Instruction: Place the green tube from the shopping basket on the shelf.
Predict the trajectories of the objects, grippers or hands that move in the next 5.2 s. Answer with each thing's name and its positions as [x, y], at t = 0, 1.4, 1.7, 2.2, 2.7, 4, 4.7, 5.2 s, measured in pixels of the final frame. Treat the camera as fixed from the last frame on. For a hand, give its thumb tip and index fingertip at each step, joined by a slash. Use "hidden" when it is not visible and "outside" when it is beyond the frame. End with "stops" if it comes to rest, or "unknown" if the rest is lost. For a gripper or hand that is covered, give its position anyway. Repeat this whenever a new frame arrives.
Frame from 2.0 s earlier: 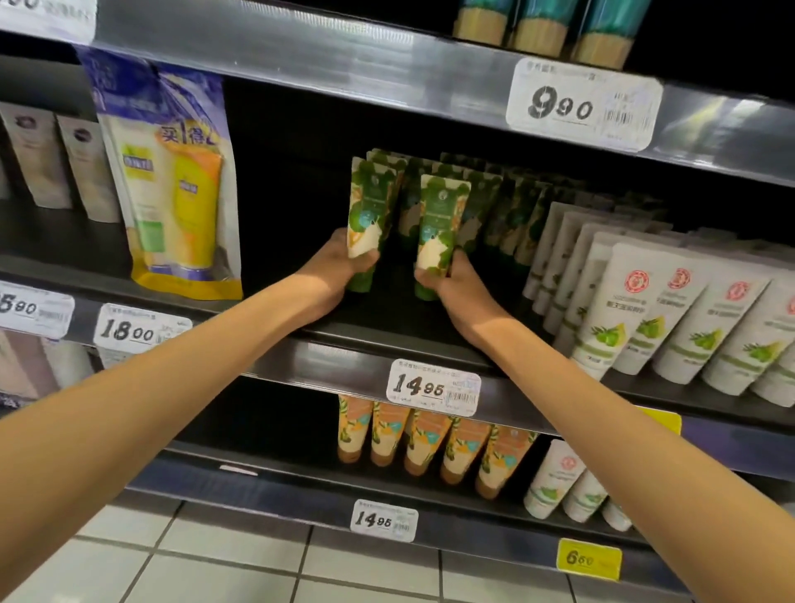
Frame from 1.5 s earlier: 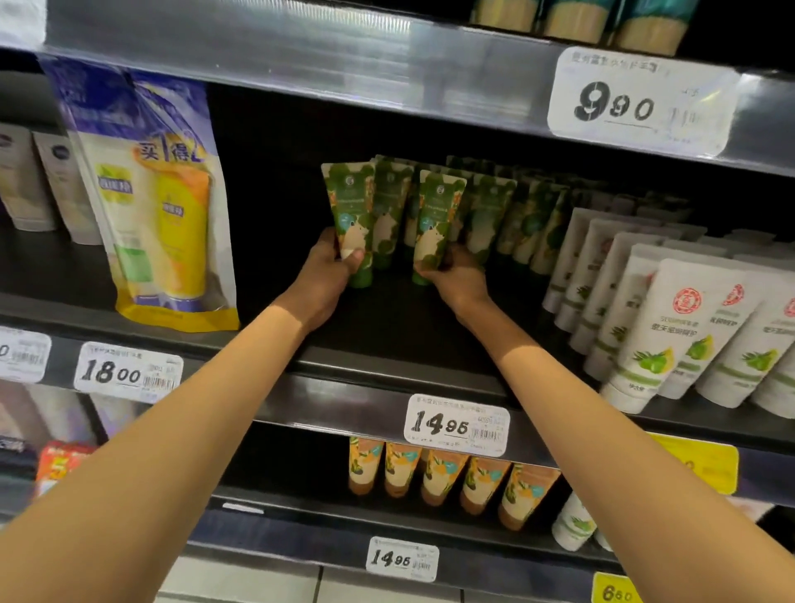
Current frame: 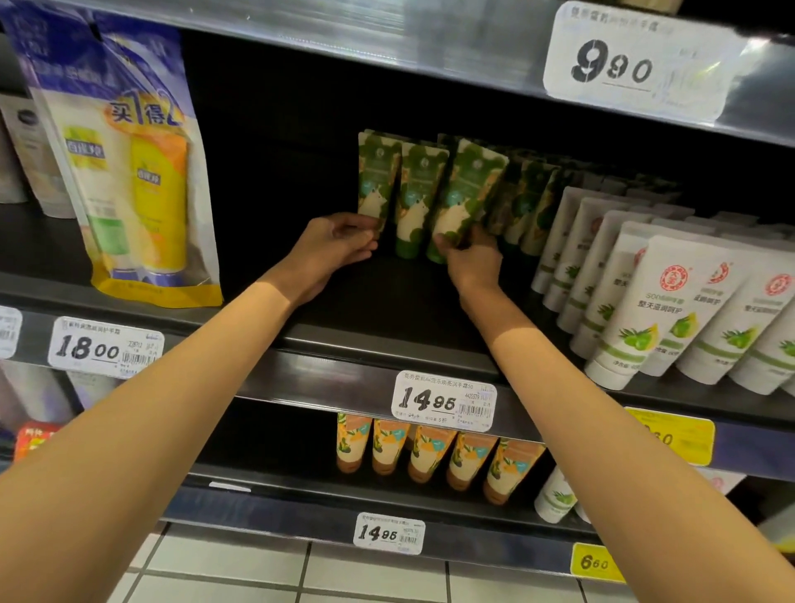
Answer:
green hand cream tube: hidden outside outside outside outside [368, 203] [323, 200] [325, 218]
green hand cream tube: hidden outside outside outside outside [493, 283] [496, 217] [496, 215]
right hand: [437, 229]/[457, 217] outside outside outside outside [458, 333]/[434, 315] [473, 247]/[493, 235] [478, 243]/[501, 233]

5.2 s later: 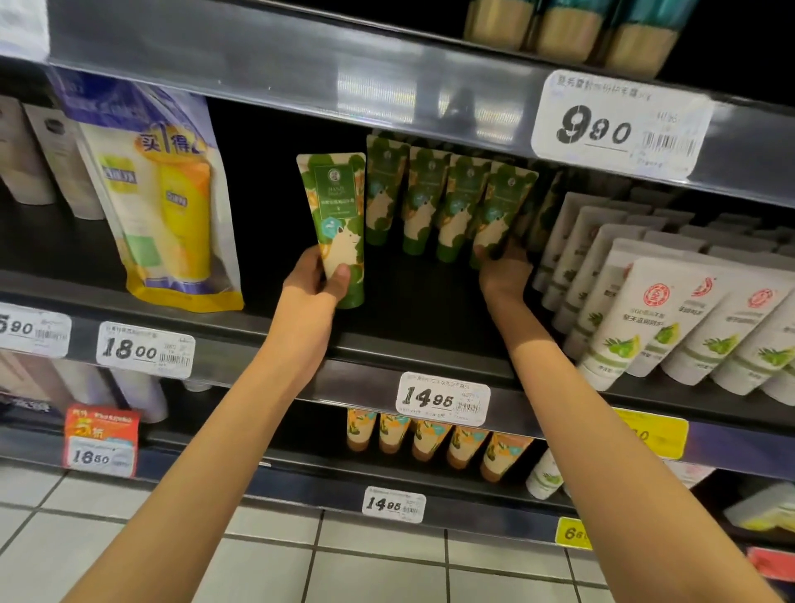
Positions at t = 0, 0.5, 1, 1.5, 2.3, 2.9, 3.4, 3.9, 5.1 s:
green hand cream tube: [335, 228] [342, 227] [354, 225] [394, 205] [384, 201] hidden hidden hidden hidden
left hand: [344, 265]/[345, 244] [347, 270]/[343, 243] [333, 267]/[341, 247] [323, 267]/[323, 245] [331, 269]/[335, 252] outside outside outside outside
right hand: [481, 241]/[505, 231] [482, 245]/[514, 235] [339, 276]/[349, 253] [378, 244]/[393, 229] [371, 239]/[392, 228] outside outside outside outside

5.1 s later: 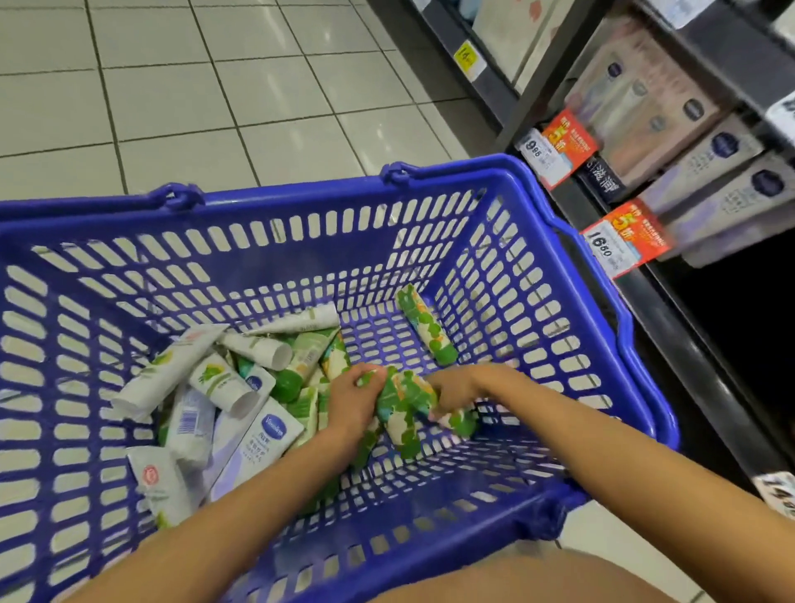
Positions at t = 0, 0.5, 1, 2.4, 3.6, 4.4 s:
green hand cream tube: [396, 412] [428, 346] [689, 297] outside outside outside
green hand cream tube: [441, 407] [534, 304] outside outside outside hidden
left hand: [383, 368]/[387, 373] [422, 265]/[439, 284] [716, 219]/[777, 246] outside outside outside
right hand: [427, 419]/[420, 395] [521, 303]/[508, 319] outside outside outside outside

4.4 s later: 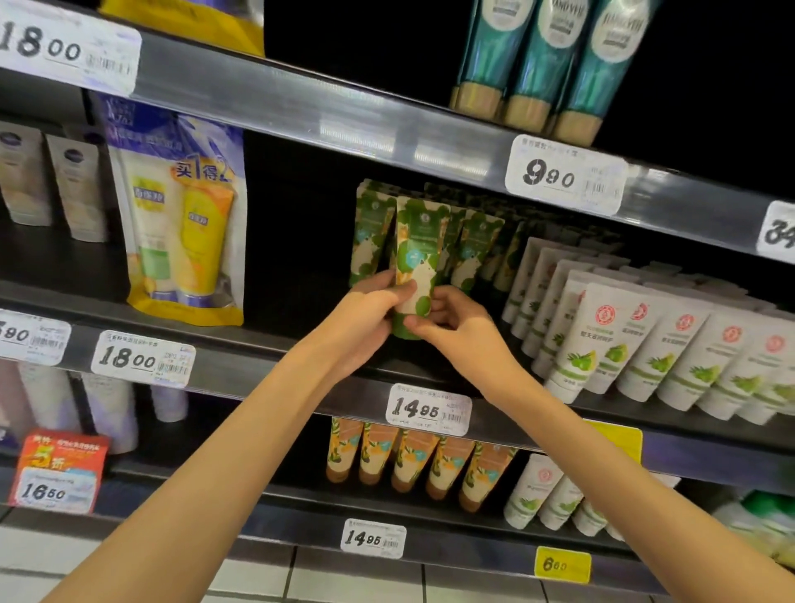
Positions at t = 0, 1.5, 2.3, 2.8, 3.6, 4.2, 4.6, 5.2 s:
green hand cream tube: [417, 265] [442, 256] stops
green hand cream tube: hidden hidden outside hidden [250, 363] [362, 264] [338, 249] [343, 261]
green hand cream tube: outside outside outside outside [364, 373] [484, 273] [482, 265] [480, 265]
left hand: [418, 287]/[431, 272] [88, 517]/[122, 475] outside outside [274, 426]/[281, 377] [366, 294]/[368, 264] [343, 282]/[346, 258] [344, 293]/[344, 270]
right hand: [401, 318]/[413, 300] [210, 401]/[200, 383] outside outside [356, 403]/[340, 397] [465, 304]/[475, 284] [468, 290]/[485, 273] [469, 293]/[482, 286]

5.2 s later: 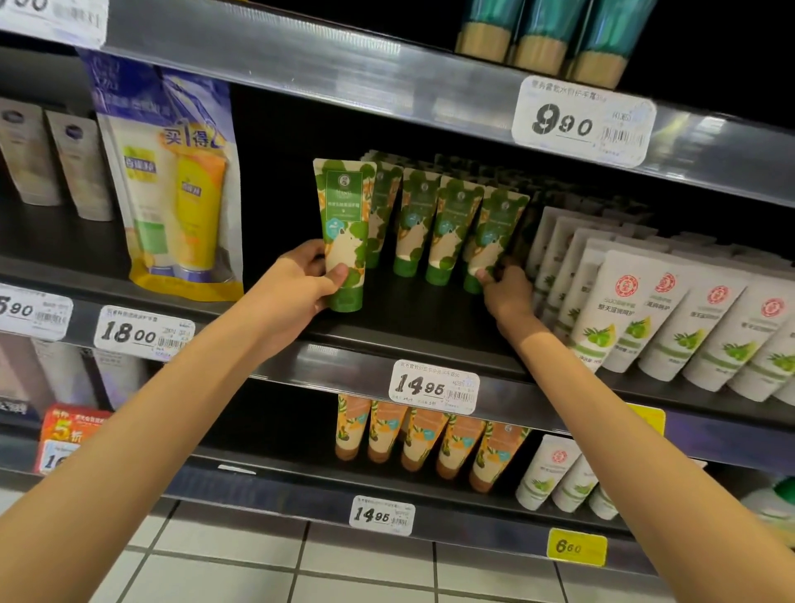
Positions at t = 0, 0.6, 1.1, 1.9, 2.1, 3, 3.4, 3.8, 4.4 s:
green hand cream tube: [344, 234] [377, 234] [381, 229] [368, 220] stops
green hand cream tube: outside outside outside outside outside outside outside outside [399, 396]
left hand: [345, 267]/[347, 244] [370, 271]/[381, 242] [308, 244]/[312, 236] [249, 264]/[270, 250] outside unknown
right hand: [480, 269]/[495, 262] [368, 272]/[384, 245] [362, 273]/[374, 245] [343, 242]/[364, 225] outside outside outside outside [394, 442]/[374, 412]

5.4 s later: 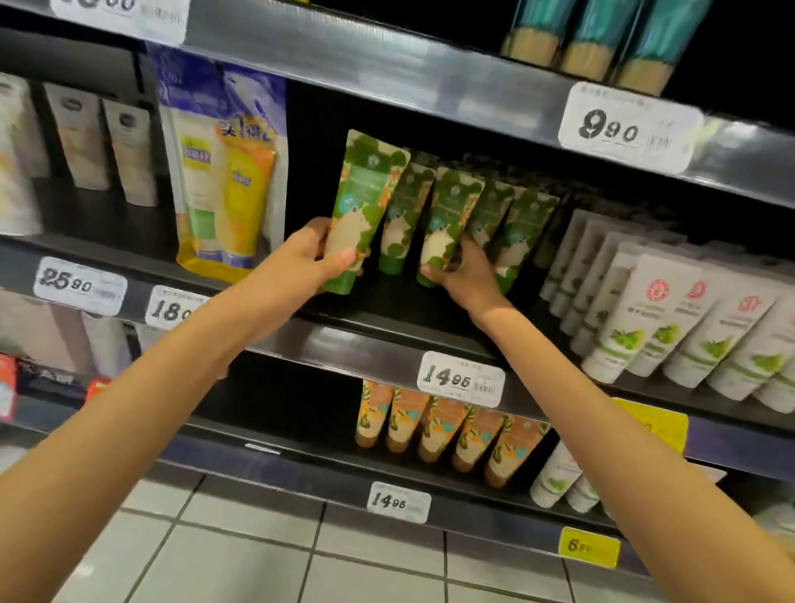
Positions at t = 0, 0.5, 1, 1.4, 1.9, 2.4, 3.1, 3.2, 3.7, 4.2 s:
green hand cream tube: [360, 211] [352, 217] [361, 224] [398, 212] [510, 236] [492, 238] [487, 238] [487, 237] hidden hidden
left hand: [356, 251]/[361, 227] [357, 246]/[359, 223] [366, 255]/[366, 235] [400, 249]/[403, 227] [382, 258]/[401, 246] [360, 262]/[381, 250] [365, 258]/[379, 249] [366, 255]/[379, 246] outside outside
right hand: [419, 263]/[438, 231] [423, 265]/[438, 253] [427, 262]/[449, 254] [391, 274]/[393, 255] [475, 275]/[484, 266] [465, 280]/[486, 271] [466, 273]/[491, 267] [474, 269]/[495, 269] outside outside

